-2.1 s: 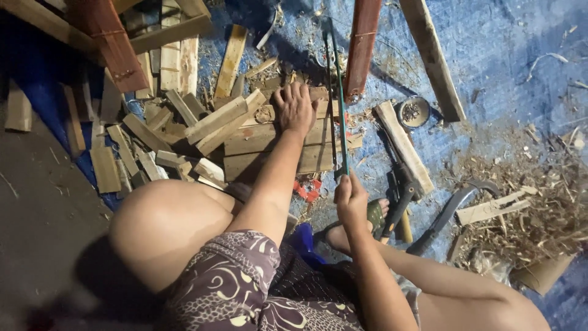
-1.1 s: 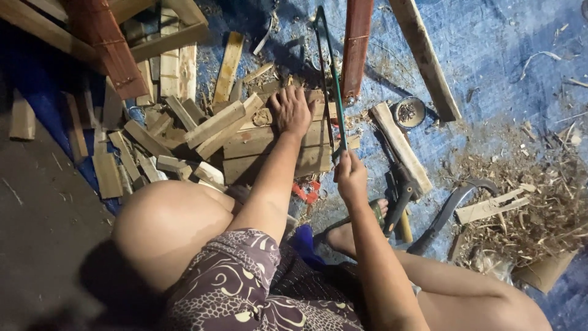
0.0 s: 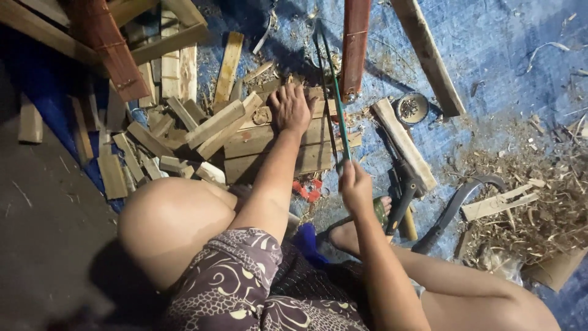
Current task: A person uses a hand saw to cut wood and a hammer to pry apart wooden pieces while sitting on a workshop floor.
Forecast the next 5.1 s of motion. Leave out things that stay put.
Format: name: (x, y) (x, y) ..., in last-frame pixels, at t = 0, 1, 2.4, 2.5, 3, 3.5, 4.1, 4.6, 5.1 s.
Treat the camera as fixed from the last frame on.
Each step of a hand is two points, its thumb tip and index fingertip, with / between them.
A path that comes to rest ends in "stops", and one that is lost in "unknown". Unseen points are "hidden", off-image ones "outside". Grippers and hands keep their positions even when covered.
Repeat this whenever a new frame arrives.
green hacksaw: (334, 103) (337, 116) (339, 120) (342, 144) (337, 123) (338, 120) (342, 137) (333, 95) (349, 161)
right hand: (347, 163)/(337, 172) (350, 176)/(342, 177) (352, 183)/(343, 198) (361, 214)/(356, 205) (355, 183)/(344, 193) (350, 184)/(344, 183) (362, 203)/(353, 192) (362, 206)/(353, 202) (372, 234)/(363, 220)

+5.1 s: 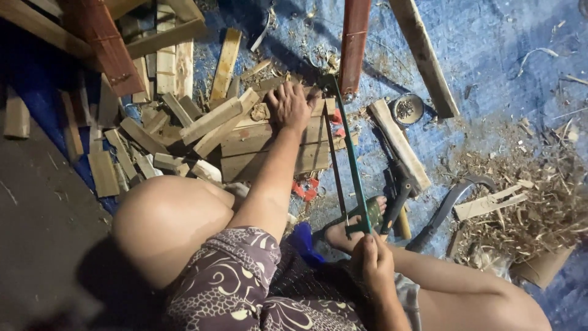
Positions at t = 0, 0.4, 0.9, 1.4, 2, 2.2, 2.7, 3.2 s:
green hacksaw: (347, 165) (348, 156) (342, 132) (338, 107) (336, 111) (335, 114) (344, 168) (346, 162)
right hand: (368, 239)/(360, 224) (372, 233)/(364, 223) (357, 203)/(360, 198) (349, 173)/(337, 186) (350, 179)/(334, 197) (345, 177)/(332, 199) (369, 245)/(355, 233) (367, 239)/(362, 225)

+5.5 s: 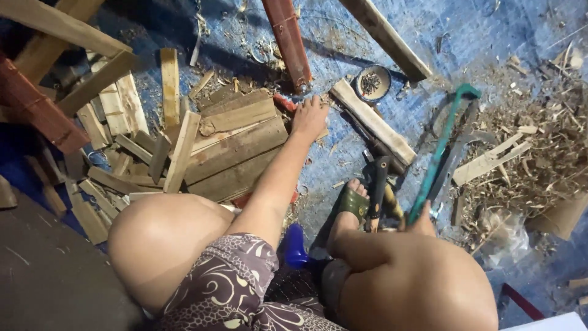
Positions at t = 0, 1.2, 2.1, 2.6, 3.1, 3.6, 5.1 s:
green hacksaw: (446, 158) (430, 153) stops
chisel with dark wooden handle: (372, 143) (373, 142) (366, 162) (351, 168) (345, 161) (335, 151) (309, 142)
claw hammer with black grip: (375, 207) (375, 207) (375, 207) (375, 207) (375, 207) (375, 207) (370, 166)
small wooden block: (322, 99) (315, 150) (320, 150) (317, 151) (317, 144) (317, 143) hidden
left hand: (323, 120)/(322, 110) (316, 160)/(316, 151) (311, 172)/(315, 155) (311, 167)/(316, 159) (311, 166)/(319, 155) (310, 164)/(319, 154) (317, 152)/(315, 135)
right hand: (516, 227)/(532, 207) (385, 166)/(396, 154) (386, 172)/(397, 159) (366, 176)/(377, 164) (354, 169)/(366, 157) (343, 159)/(353, 143) (374, 215)/(380, 196)

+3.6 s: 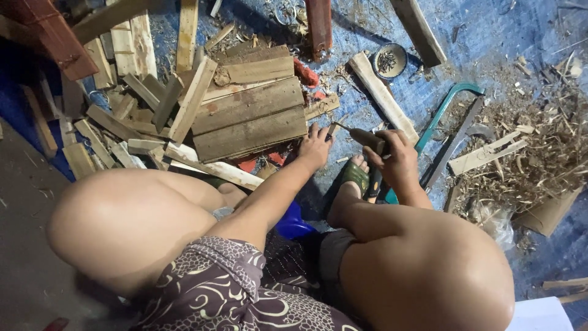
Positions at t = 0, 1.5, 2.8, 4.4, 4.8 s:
chisel with dark wooden handle: (363, 137) (326, 124) (332, 128) (348, 130) (352, 120)
claw hammer with black grip: (373, 188) (381, 160) (406, 194) (542, 269) (495, 244)
left hand: (322, 151)/(332, 142) (335, 138)/(336, 120) (333, 132)/(345, 126) (346, 139)/(349, 127) (357, 131)/(352, 119)
right hand: (365, 147)/(379, 132) (374, 209)/(383, 192) (383, 197)/(387, 190) (499, 271)/(532, 249) unknown

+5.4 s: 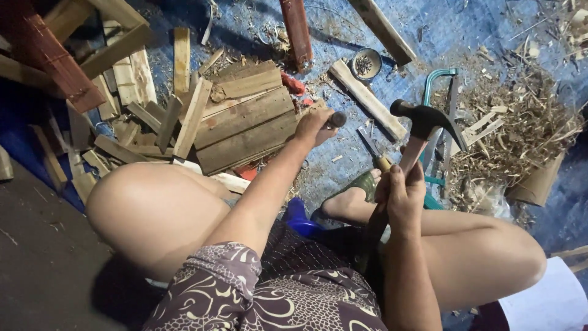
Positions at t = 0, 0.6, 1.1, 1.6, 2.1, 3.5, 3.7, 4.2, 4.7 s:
chisel with dark wooden handle: (334, 121) (335, 120) (340, 124) (338, 125) (338, 125) (306, 87) (298, 82) (305, 86) (292, 75)
claw hammer with black grip: (404, 170) (395, 168) (370, 173) (363, 174) (362, 176) (337, 197) stops
small wooden block: hidden hidden hidden hidden hidden (326, 106) (327, 106) (352, 116) (347, 112)
left hand: (338, 126)/(330, 123) (339, 127)/(331, 121) (338, 130)/(331, 124) (342, 131)/(335, 125) (339, 130)/(333, 124) (320, 93)/(311, 89) (316, 88)/(307, 85) (319, 88)/(312, 83) (304, 78)/(294, 77)
right hand: (399, 166)/(396, 156) (388, 165)/(389, 148) (361, 173)/(371, 153) (357, 172)/(368, 149) (352, 167)/(355, 152) (332, 162)/(336, 156) (331, 118)/(345, 114) (342, 116)/(345, 111) (347, 116)/(349, 103)

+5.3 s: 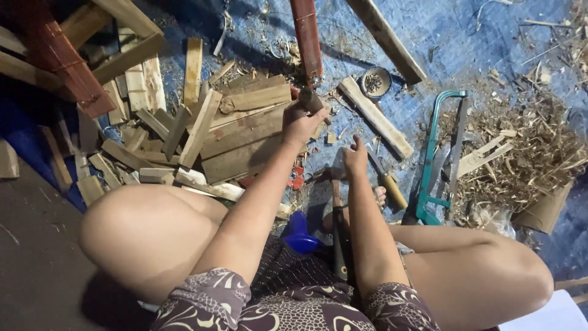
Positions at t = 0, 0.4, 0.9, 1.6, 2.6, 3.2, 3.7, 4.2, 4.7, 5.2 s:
chisel with dark wooden handle: (313, 105) (329, 121) (334, 125) (340, 130) (344, 134) (345, 130) (331, 106) (343, 114) (343, 106) (317, 89)
claw hammer with black grip: (338, 216) (338, 216) (337, 212) (425, 205) (384, 204) (377, 188) (339, 209) (334, 218) stops
small wooden block: (331, 138) hidden hidden hidden hidden hidden (339, 133) (350, 161) (353, 158) (347, 156)
left hand: (328, 110)/(318, 106) (340, 129)/(331, 125) (343, 133)/(336, 124) (348, 137)/(341, 126) (348, 140)/(347, 125) (347, 140)/(346, 127) (340, 113)/(332, 101) (351, 118)/(343, 110) (352, 107)/(345, 99) (329, 88)/(318, 85)
right hand: (344, 147)/(355, 136) (340, 161)/(347, 152) (327, 200)/(342, 181) (427, 178)/(411, 169) (377, 182)/(376, 158) (373, 171)/(371, 155) (329, 189)/(333, 183) (357, 154)/(358, 151) (363, 153)/(363, 147) (356, 155)/(356, 147)

